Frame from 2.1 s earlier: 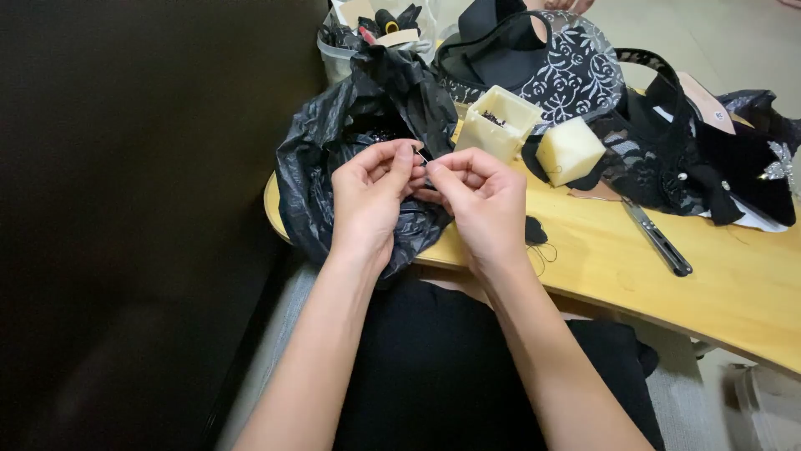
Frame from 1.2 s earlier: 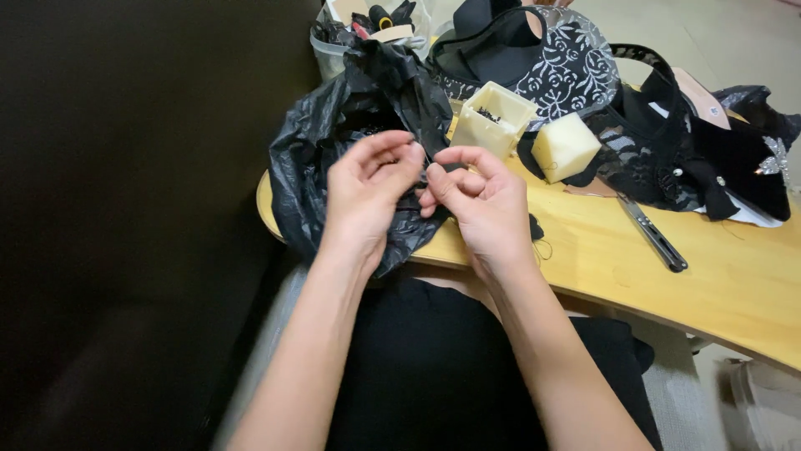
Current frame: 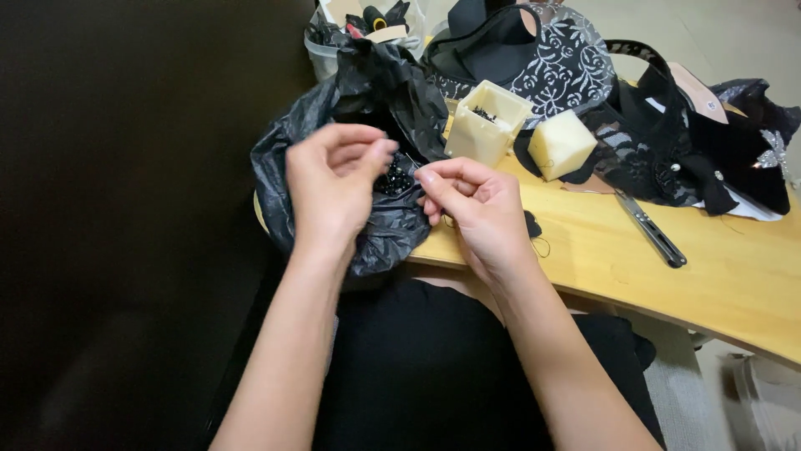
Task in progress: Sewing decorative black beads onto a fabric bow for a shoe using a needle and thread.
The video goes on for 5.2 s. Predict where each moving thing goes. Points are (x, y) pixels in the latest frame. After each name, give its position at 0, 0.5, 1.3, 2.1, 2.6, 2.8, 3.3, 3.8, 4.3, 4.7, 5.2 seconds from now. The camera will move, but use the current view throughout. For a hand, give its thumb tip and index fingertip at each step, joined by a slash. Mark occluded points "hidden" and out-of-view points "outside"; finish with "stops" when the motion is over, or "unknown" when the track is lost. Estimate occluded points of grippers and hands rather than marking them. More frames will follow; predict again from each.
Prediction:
small black bead: (392, 142) (400, 156) (419, 160) hidden hidden hidden hidden hidden hidden hidden hidden
left hand: (383, 147)/(376, 132) (393, 150)/(399, 140) (404, 156)/(398, 135) (364, 169)/(361, 160) (357, 174)/(358, 156) (369, 167)/(367, 157) (377, 159)/(374, 147) (370, 160)/(376, 148) (366, 161)/(360, 156) (364, 194)/(356, 176) (379, 159)/(387, 153)

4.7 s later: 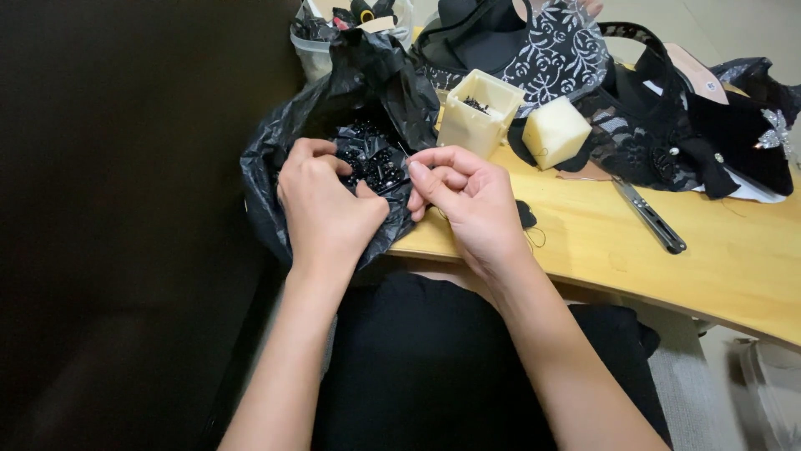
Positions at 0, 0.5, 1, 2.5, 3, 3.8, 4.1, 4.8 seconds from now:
black fabric bow: (526, 215) (526, 215) (526, 215) (526, 215) (472, 220) (448, 246) (488, 253) (547, 229)
sewing needle with black thread: (403, 150) (401, 153) (393, 165) (578, 132) (729, 160) (529, 169) (543, 194) (557, 189)
left hand: (359, 190)/(351, 171) (372, 153)/(380, 147) (380, 158)/(384, 152) (500, 204)/(490, 202) (447, 112)/(459, 99) (513, 181)/(523, 168) (533, 211)/(536, 210) (528, 223)/(541, 202)
right hand: (411, 165)/(407, 159) (407, 167)/(406, 160) (399, 180)/(399, 169) (633, 111)/(614, 122) (745, 163)/(734, 167) (529, 180)/(510, 198) (552, 204)/(542, 208) (566, 200)/(554, 196)

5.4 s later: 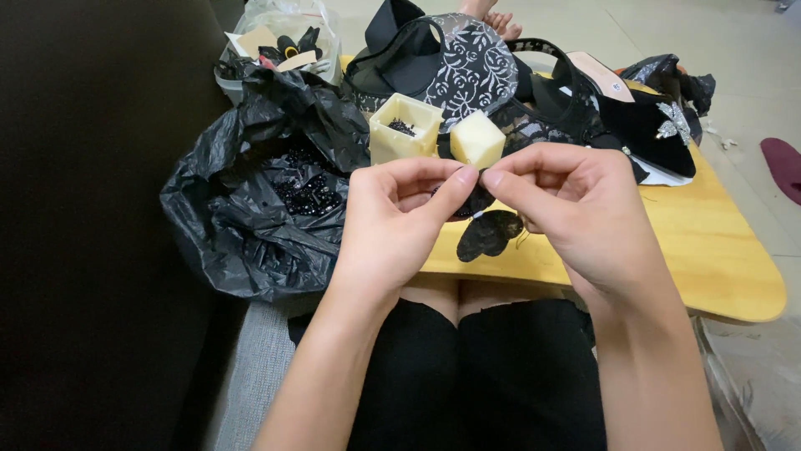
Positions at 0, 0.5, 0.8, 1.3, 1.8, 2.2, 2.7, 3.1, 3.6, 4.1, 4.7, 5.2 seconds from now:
black fabric bow: (481, 217) (480, 211) (476, 209) (476, 208) (480, 212) (481, 209) (462, 212) (459, 210) (464, 208) (436, 193) (276, 159) (189, 161)
sewing needle with black thread: (483, 174) (489, 170) (487, 168) (487, 166) (484, 169) (484, 169) (479, 170) (464, 172) (469, 166) (473, 165) (567, 148) (693, 134)
left hand: (469, 182)/(471, 176) (470, 183)/(469, 169) (477, 182)/(474, 170) (468, 173)/(472, 169) (468, 167)/(473, 174) (442, 143)/(475, 172) (465, 168)/(469, 174) (451, 168)/(458, 171) (458, 162)/(465, 172) (429, 162)/(430, 153) (263, 138)/(261, 135) (192, 141)/(179, 143)
right hand: (494, 184)/(482, 181) (501, 180)/(492, 176) (499, 179)/(494, 181) (499, 179)/(495, 179) (495, 182)/(494, 180) (496, 180)/(495, 178) (491, 185)/(485, 173) (476, 186)/(471, 172) (481, 180)/(476, 162) (487, 177)/(482, 169) (597, 157)/(577, 167) (730, 133)/(718, 143)

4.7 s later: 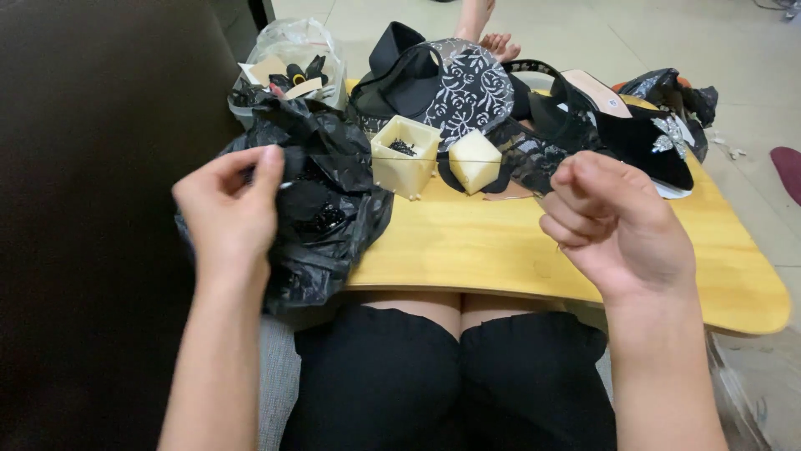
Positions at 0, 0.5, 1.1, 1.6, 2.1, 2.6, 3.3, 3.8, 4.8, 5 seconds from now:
black fabric bow: (288, 178) (208, 181) (243, 153) (420, 184) (426, 185) (427, 187) (428, 190) (426, 197) (253, 204) (286, 211)
sewing needle with black thread: (557, 163) (679, 147) (615, 140) (436, 166) (435, 174) (436, 176) (442, 180) (513, 170) (605, 167) (592, 170)
left hand: (276, 159)/(274, 156) (212, 163)/(199, 165) (231, 125)/(224, 122) (414, 176)/(410, 158) (425, 174)/(420, 158) (423, 176)/(418, 160) (433, 182)/(428, 161) (427, 189)/(426, 164) (233, 176)/(254, 166) (270, 181)/(279, 168)
right hand: (585, 170)/(566, 180) (715, 145)/(703, 154) (644, 138)/(627, 140) (446, 184)/(434, 191) (443, 193)/(438, 201) (443, 193)/(439, 204) (452, 190)/(440, 197) (522, 182)/(517, 151) (617, 161)/(607, 166) (604, 167)/(599, 173)

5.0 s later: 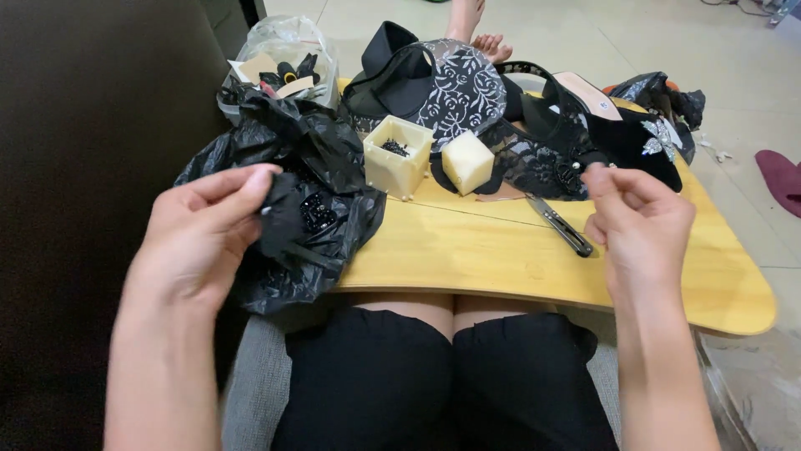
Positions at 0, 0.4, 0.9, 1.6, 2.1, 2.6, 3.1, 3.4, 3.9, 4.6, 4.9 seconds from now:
black fabric bow: (280, 210) (383, 215) (343, 201) (400, 255) (408, 210) (410, 203) (422, 210) (431, 210) (437, 213) (443, 213) (446, 212)
sewing needle with black thread: (586, 172) (472, 207) (538, 203) (431, 220) (455, 198) (454, 200) (475, 186) (469, 190) (471, 193) (478, 192) (481, 191)
left hand: (264, 180)/(273, 167) (383, 187)/(377, 169) (331, 169)/(341, 151) (416, 244)/(418, 186) (407, 198)/(409, 173) (422, 189)/(408, 168) (426, 197)/(430, 182) (432, 199)/(433, 188) (435, 201)/(436, 188) (442, 204)/(444, 188) (444, 203)/(443, 187)
right hand: (598, 170)/(593, 175) (421, 220)/(428, 199) (506, 189)/(516, 183) (444, 231)/(432, 225) (457, 215)/(447, 216) (454, 217)/(447, 216) (489, 188)/(476, 189) (475, 194)/(469, 192) (476, 197)/(471, 195) (481, 199)/(477, 193) (484, 198)/(480, 194)

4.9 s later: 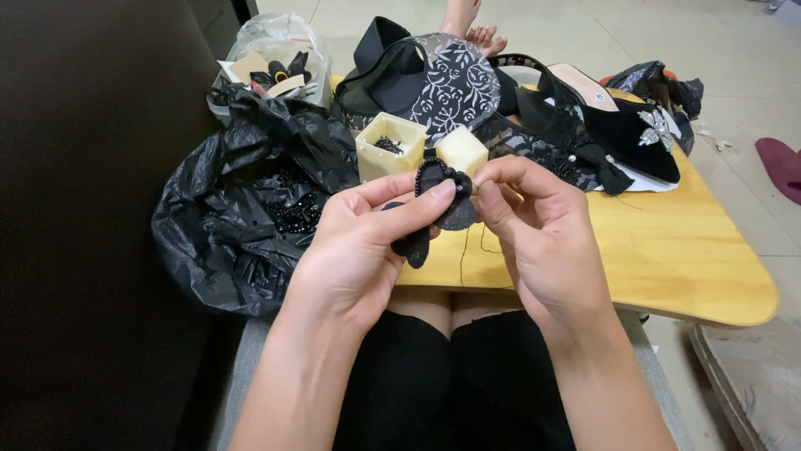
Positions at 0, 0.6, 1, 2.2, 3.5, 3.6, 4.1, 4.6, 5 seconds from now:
black fabric bow: (438, 208) (438, 209) (439, 210) (438, 217) (445, 220) (445, 220) (447, 224) (450, 226) (450, 230)
left hand: (435, 198)/(435, 182) (437, 197)/(435, 185) (437, 198)/(437, 185) (441, 209)/(440, 188) (458, 221)/(453, 187) (459, 218)/(451, 187) (461, 206)/(444, 174) (461, 203)/(461, 191) (460, 209)/(463, 190)
right hand: (476, 192)/(472, 189) (475, 192)/(471, 189) (475, 196)/(473, 190) (475, 203)/(473, 199) (477, 195)/(475, 187) (479, 196)/(477, 188) (478, 195)/(476, 192) (486, 197)/(483, 193) (486, 204)/(487, 196)

